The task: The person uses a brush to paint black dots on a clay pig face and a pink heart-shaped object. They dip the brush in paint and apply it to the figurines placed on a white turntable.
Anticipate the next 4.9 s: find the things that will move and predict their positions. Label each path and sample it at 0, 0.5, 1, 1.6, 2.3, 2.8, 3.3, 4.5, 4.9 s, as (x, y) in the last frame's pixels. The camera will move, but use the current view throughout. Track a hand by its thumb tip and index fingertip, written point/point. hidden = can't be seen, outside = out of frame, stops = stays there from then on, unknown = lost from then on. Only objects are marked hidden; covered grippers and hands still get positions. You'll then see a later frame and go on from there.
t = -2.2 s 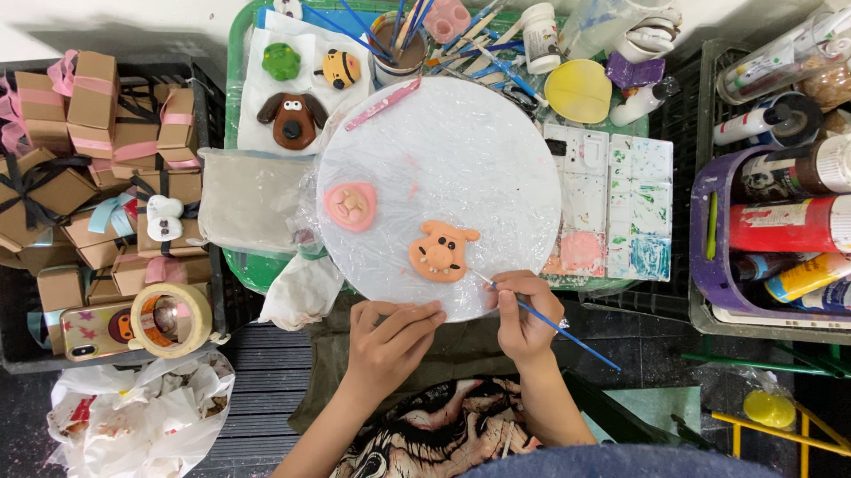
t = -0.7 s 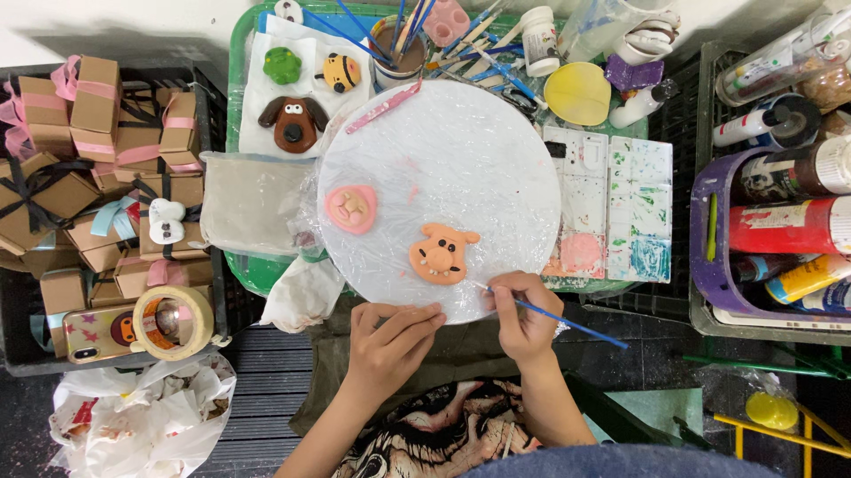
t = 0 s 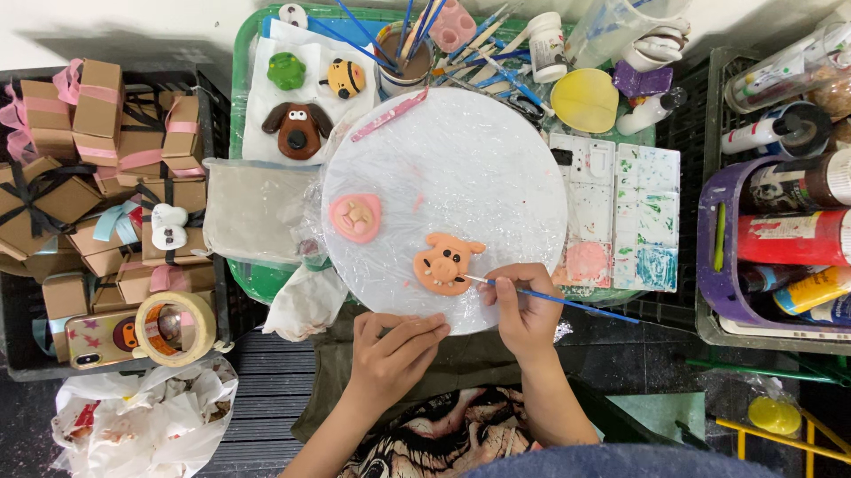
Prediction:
thin blue paintbrush: (552, 299) (550, 297) (551, 296) (659, 331) (700, 365) (697, 363) (660, 329) (641, 320) (626, 316)
left hand: (436, 339)/(442, 330) (437, 337)/(442, 330) (437, 336)/(442, 328) (442, 379)/(448, 370) (350, 362)/(346, 363) (356, 360)/(353, 357) (339, 347)/(324, 350) (341, 347)/(334, 340) (346, 358)/(333, 361)
right hand: (502, 278)/(499, 278) (501, 278)/(497, 278) (499, 277)/(496, 279) (639, 290)/(638, 288) (679, 316)/(685, 311) (665, 310)/(668, 303) (616, 305)/(609, 306) (594, 300)/(590, 299) (583, 300)/(578, 301)

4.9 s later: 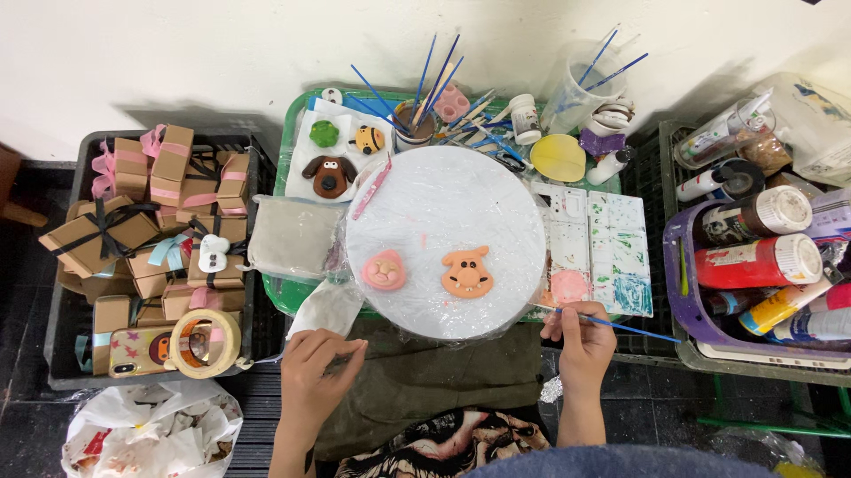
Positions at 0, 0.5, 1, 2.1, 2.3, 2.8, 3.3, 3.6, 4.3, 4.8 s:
thin blue paintbrush: (608, 323) (593, 349) (494, 311) (598, 293) (613, 313) (542, 328) (491, 333) (498, 331) (504, 333) (584, 314)
pink heart-shaped clay piece: (383, 271) (383, 271) (383, 271) (381, 272) (378, 270) (358, 264) (334, 272) (372, 279) (416, 292) (392, 290)
left hand: (364, 347)/(354, 346) (349, 344)/(344, 334) (393, 313)/(352, 278) (397, 292)/(366, 264) (395, 290)/(367, 264) (360, 278)/(341, 261) (313, 284)/(325, 257) (349, 291)/(372, 260) (410, 305)/(418, 265) (381, 299)/(404, 267)
right hand: (570, 310)/(566, 311) (557, 312)/(551, 301) (449, 305)/(505, 269) (567, 263)/(584, 241) (594, 276)/(599, 260) (532, 290)/(545, 277) (473, 307)/(480, 287) (479, 306)/(486, 287) (485, 305)/(493, 287) (537, 296)/(522, 293)

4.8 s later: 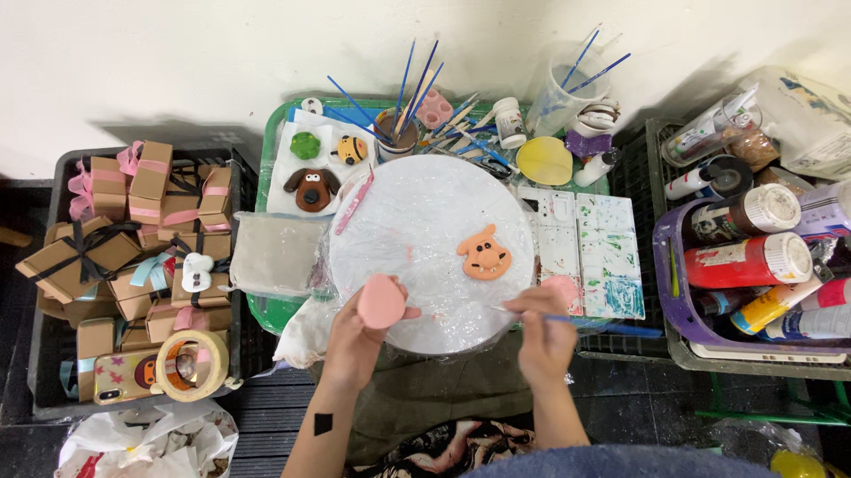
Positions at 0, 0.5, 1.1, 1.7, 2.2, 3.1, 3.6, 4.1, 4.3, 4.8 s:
thin blue paintbrush: (574, 320) (458, 272) (437, 282) stops
pink heart-shaped clay piece: (380, 301) (379, 311) (382, 311) (385, 259) (388, 261) (385, 259) (365, 279) (245, 342) (226, 357) (267, 354)
dark blue flat paintbrush: (420, 82) (420, 82) (420, 82) (420, 82) (425, 50) (450, 67) (463, 65) (352, 393) (356, 394) (369, 382)
left hand: (366, 315)/(391, 279) (357, 324)/(375, 283) (364, 322)/(378, 282) (362, 269)/(384, 244) (363, 269)/(384, 247) (361, 268)/(382, 244) (338, 288)/(364, 263) (214, 366)/(243, 329) (210, 374)/(233, 339) (241, 369)/(277, 333)
right hand: (526, 305)/(510, 301) (454, 308)/(444, 265) (435, 302)/(439, 255) (421, 85)/(436, 81) (435, 23)/(441, 31) (464, 47)/(469, 47) (480, 48)/(486, 47) (369, 415)/(366, 405) (367, 412)/(367, 407) (382, 393)/(382, 390)

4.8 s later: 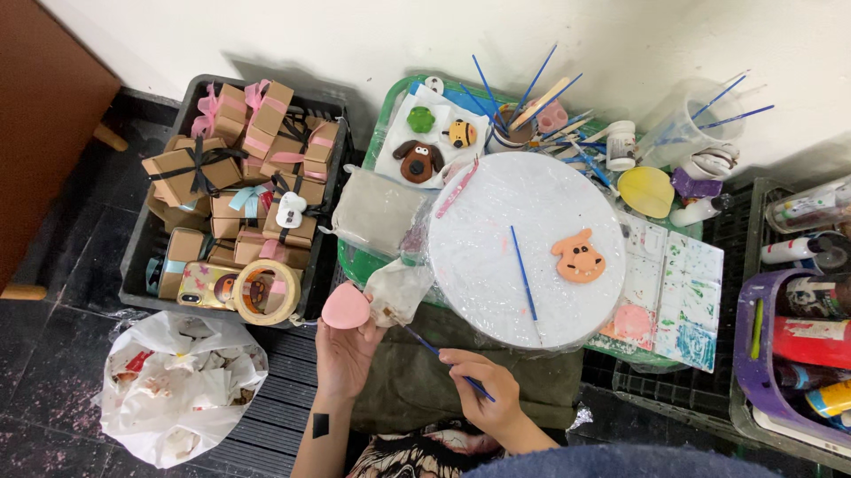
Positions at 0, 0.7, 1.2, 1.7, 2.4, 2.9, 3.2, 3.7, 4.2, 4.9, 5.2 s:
pink heart-shaped clay piece: (346, 307) (353, 306) (361, 313) (495, 286) (522, 287) (523, 299) (525, 299) (523, 298) (520, 297) (526, 299) (448, 319)
dark blue flat paintbrush: (443, 357) (460, 344) (660, 382) (694, 363) (739, 395) (624, 373) (602, 373) (607, 392) (613, 384) (646, 354) (613, 356)
left hand: (321, 313)/(357, 291) (329, 312)/(357, 287) (337, 315)/(364, 298) (476, 288)/(489, 262) (515, 304)/(515, 264) (519, 322)/(521, 276) (521, 324)/(524, 279) (520, 324)/(520, 278) (517, 324)/(518, 278) (518, 321)/(524, 276) (441, 338)/(456, 299)
right hand: (453, 371)/(458, 367) (476, 347)/(468, 338) (659, 375)/(645, 374) (708, 367)/(716, 369) (730, 383)/(737, 384) (620, 368)/(634, 371) (592, 365)/(612, 370) (593, 379)/(615, 385) (600, 377)/(620, 380) (654, 351)/(656, 351) (613, 349)/(624, 353)

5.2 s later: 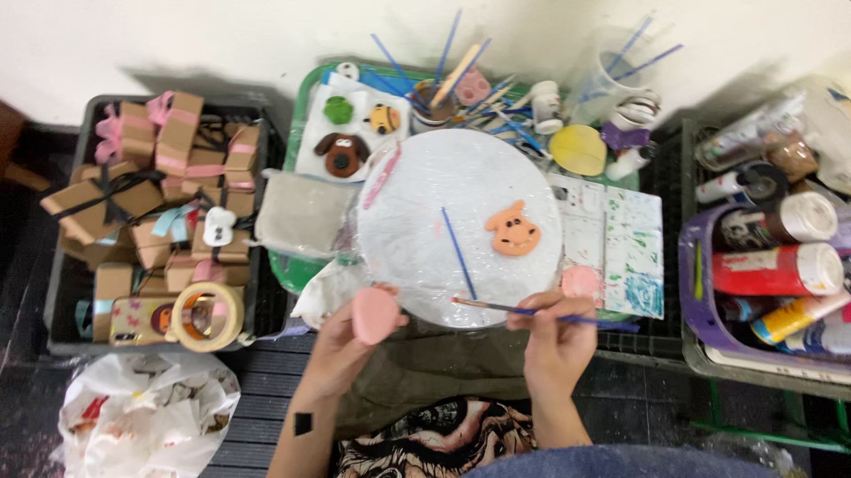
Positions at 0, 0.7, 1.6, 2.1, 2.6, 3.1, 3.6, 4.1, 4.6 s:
pink heart-shaped clay piece: (374, 315) (277, 335) (281, 328) (283, 334) (280, 333) (279, 330) (273, 333) (280, 339) (290, 331)
dark blue flat paintbrush: (543, 315) (347, 354) (354, 354) (345, 354) (346, 358) (343, 368) (333, 354) (323, 355) (347, 345)
left hand: (368, 337)/(381, 291) (252, 347)/(289, 315) (259, 341)/(294, 312) (260, 347)/(293, 314) (261, 347)/(291, 314) (256, 345)/(290, 313) (250, 348)/(285, 316) (261, 350)/(285, 321) (264, 340)/(295, 311)
right hand: (542, 308)/(552, 309) (339, 357)/(348, 348) (343, 356)/(354, 350) (333, 350)/(349, 349) (337, 354)/(350, 356) (333, 363)/(347, 364) (327, 354)/(341, 355) (312, 354)/(327, 352) (334, 342)/(345, 343)

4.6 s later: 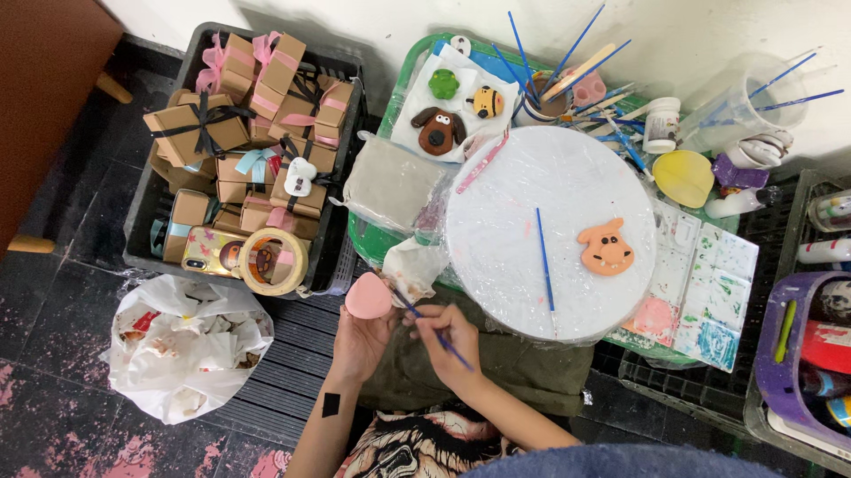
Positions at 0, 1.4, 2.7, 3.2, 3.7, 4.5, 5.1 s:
pink heart-shaped clay piece: (368, 296) (356, 305) (528, 288) (533, 292) (538, 298) stops
dark blue flat paintbrush: (431, 327) (408, 327) (707, 373) (728, 379) (629, 378) (625, 368) (639, 387)
left hand: (344, 298)/(377, 278) (329, 307)/(361, 287) (508, 295)/(533, 275) (518, 307)/(535, 272) (528, 322)/(535, 275) (531, 324)/(536, 277) (533, 328)/(538, 278)
right hand: (419, 320)/(429, 324) (402, 337)/(407, 329) (713, 370)/(709, 368) (741, 376)/(732, 373) (629, 378)/(624, 367) (626, 365)/(612, 352) (637, 378)/(621, 365)

